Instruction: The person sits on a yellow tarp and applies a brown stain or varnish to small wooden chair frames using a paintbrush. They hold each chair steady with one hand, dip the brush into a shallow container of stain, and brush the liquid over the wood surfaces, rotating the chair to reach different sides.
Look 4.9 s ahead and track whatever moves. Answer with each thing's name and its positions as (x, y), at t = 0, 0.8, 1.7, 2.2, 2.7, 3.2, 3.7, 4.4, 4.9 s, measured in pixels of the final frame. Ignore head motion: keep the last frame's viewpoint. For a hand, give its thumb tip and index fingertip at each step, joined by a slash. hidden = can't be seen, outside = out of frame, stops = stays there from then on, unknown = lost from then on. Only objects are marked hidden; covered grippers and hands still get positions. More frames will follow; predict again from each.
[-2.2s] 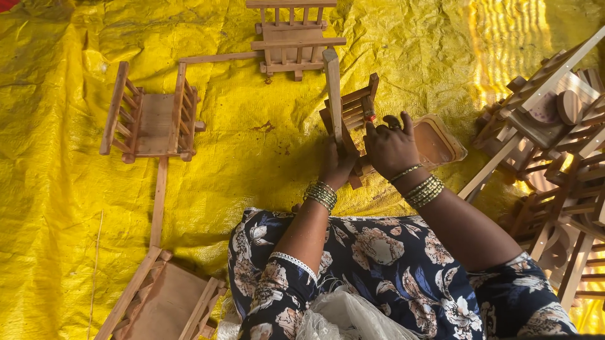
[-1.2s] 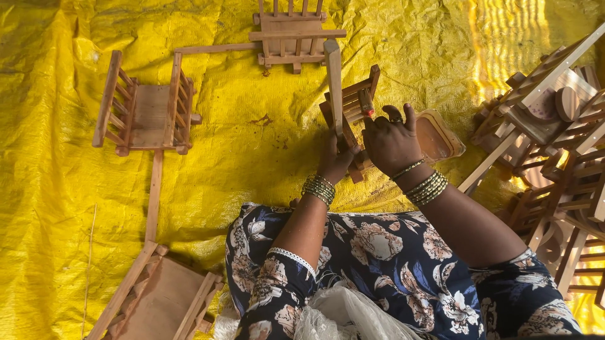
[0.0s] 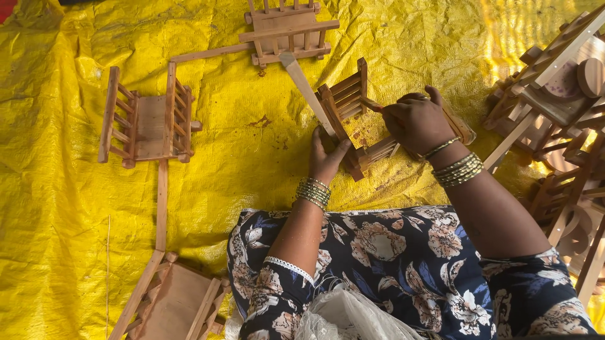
wooden toy cart frame with long pole: (340, 125) (333, 135) (337, 130) (350, 134) (354, 133) (348, 134) (342, 138) stops
red-handled paintbrush: (380, 110) (369, 121) (390, 135) (391, 134) (395, 143) (403, 126) (389, 127) (390, 130) (391, 132)
left hand: (348, 142)/(331, 124) (336, 151)/(330, 141) (350, 151)/(335, 133) (365, 161)/(350, 137) (371, 161)/(352, 135) (363, 158)/(346, 133) (346, 164)/(335, 139) (336, 167)/(325, 136) (336, 167)/(325, 136)
right hand: (387, 119)/(383, 117) (389, 132)/(377, 122) (407, 158)/(397, 139) (396, 152)/(392, 136) (386, 147)/(391, 136) (417, 138)/(415, 136) (397, 145)/(396, 135) (393, 155)/(390, 139) (394, 159)/(391, 143)

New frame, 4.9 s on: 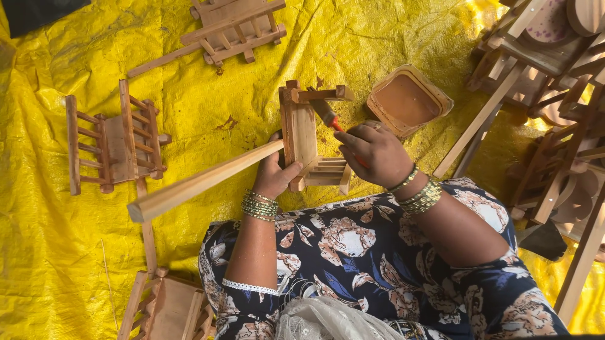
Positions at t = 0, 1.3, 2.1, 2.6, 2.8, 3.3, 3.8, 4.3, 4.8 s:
wooden toy cart frame with long pole: (301, 134) (294, 133) (302, 124) (303, 119) (304, 119) (302, 121) (293, 126) (287, 131) (294, 133)
red-handled paintbrush: (337, 124) (349, 125) (349, 108) (355, 100) (358, 98) (340, 104) (327, 118) stops
left hand: (299, 163)/(284, 131) (302, 154)/(290, 135) (316, 144)/(298, 122) (326, 137)/(300, 118) (326, 138)/(302, 118) (321, 142)/(300, 121) (309, 145)/(293, 125) (302, 150)/(292, 134) (299, 155)/(288, 132)
right hand: (345, 152)/(338, 136) (360, 148)/(351, 132) (370, 132)/(355, 119) (378, 138)/(367, 101) (383, 130)/(373, 113) (364, 134)/(345, 113) (343, 132)/(329, 121) (340, 133)/(332, 123) (340, 138)/(335, 128)

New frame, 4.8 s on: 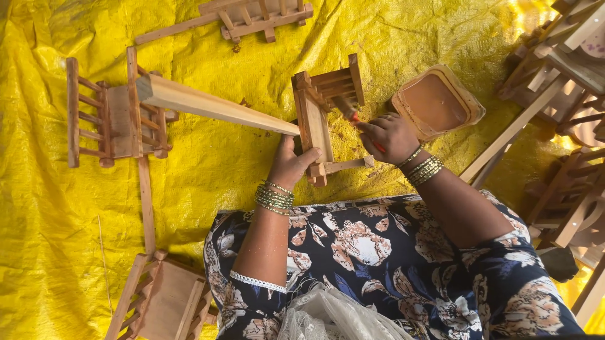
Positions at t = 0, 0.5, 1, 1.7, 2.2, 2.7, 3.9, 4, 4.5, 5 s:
wooden toy cart frame with long pole: (315, 126) (317, 126) (324, 126) (315, 124) (296, 125) (283, 130) (282, 115) (280, 116) (302, 127) (307, 128)
red-handled paintbrush: (354, 117) (353, 121) (376, 124) (376, 121) (380, 120) (391, 144) (383, 137) (384, 139) (368, 168) (377, 184)
left hand: (319, 150)/(309, 123) (316, 150)/(303, 121) (319, 154)/(308, 119) (306, 146)/(293, 111) (281, 140)/(273, 121) (223, 116)/(232, 126) (202, 122)/(215, 117) (196, 128)/(214, 122) (208, 134)/(227, 135) (212, 133)/(228, 132)
right hand: (363, 136)/(359, 125) (360, 139)/(355, 125) (378, 144)/(376, 136) (384, 142)/(376, 129) (386, 142)/(383, 125) (395, 163)/(394, 147) (397, 154)/(389, 142) (398, 158)/(390, 145) (384, 189)/(374, 174) (393, 201)/(382, 188)

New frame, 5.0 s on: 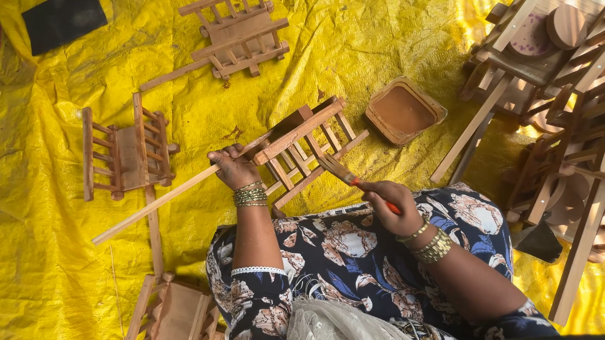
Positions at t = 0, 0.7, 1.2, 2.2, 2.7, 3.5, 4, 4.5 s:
wooden toy cart frame with long pole: (293, 144) (298, 146) (305, 152) (303, 156) stops
red-handled paintbrush: (355, 182) (357, 189) (357, 205) (351, 211) (345, 194) (328, 204) (343, 235) (351, 224)
left hand: (209, 155)/(224, 154) (229, 150)/(243, 151) (242, 149)/(255, 147) (242, 151)/(255, 150) (242, 151)/(255, 152) (240, 152)/(253, 153) stops
right hand: (371, 195)/(361, 185) (378, 209)/(370, 195) (376, 223)/(365, 210) (365, 222)/(361, 212) (366, 211)/(358, 200) (353, 221)/(345, 210) (362, 250)/(353, 238) (372, 239)/(363, 229)

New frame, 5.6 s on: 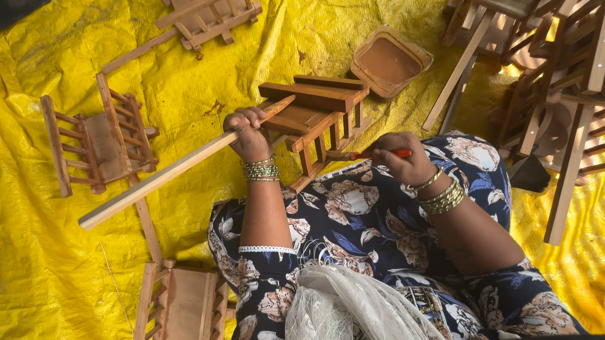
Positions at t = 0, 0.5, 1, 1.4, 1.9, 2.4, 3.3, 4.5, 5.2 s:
wooden toy cart frame with long pole: (304, 119) (299, 109) (288, 101) (297, 104) (307, 106) (315, 117) (304, 114) (289, 108) (292, 115)
red-handled paintbrush: (363, 156) (363, 159) (347, 172) (348, 177) (358, 169) (354, 185) (344, 184) (381, 111) (373, 127)
left hand: (234, 123)/(247, 124) (221, 118)/(236, 122) (213, 121)/(229, 121) (223, 120)/(239, 121) (250, 117)/(262, 116) (272, 116)/(281, 118) (231, 118)/(248, 121) (200, 127)/(218, 128) (212, 122)/(228, 125)
right hand: (379, 153)/(375, 158) (395, 166)/(385, 169) (372, 195)/(360, 183) (377, 195)/(365, 186) (384, 182)/(372, 177) (384, 180)/(367, 182) (367, 200)/(357, 194) (385, 124)/(382, 117) (391, 135)/(382, 130)

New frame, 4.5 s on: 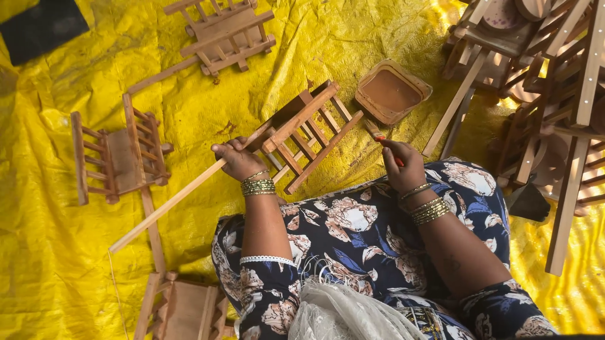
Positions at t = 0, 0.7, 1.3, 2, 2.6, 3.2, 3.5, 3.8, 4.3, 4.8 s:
red-handled paintbrush: (381, 138) (373, 152) (370, 139) (374, 142) (374, 154) (378, 159) (375, 142) (372, 158) (378, 161) (373, 162)
left hand: (210, 147)/(227, 148) (222, 142)/(237, 145) (219, 142)/(233, 147) (227, 143)/(240, 147) stops
right hand: (385, 150)/(383, 143) (390, 160)/(382, 156) (386, 152)/(379, 145) (391, 153)/(383, 147) (395, 165)/(385, 160) (394, 173)/(384, 164) (393, 154)/(386, 148) (391, 168)/(384, 163) (399, 172)/(389, 165) (395, 174)/(386, 166)

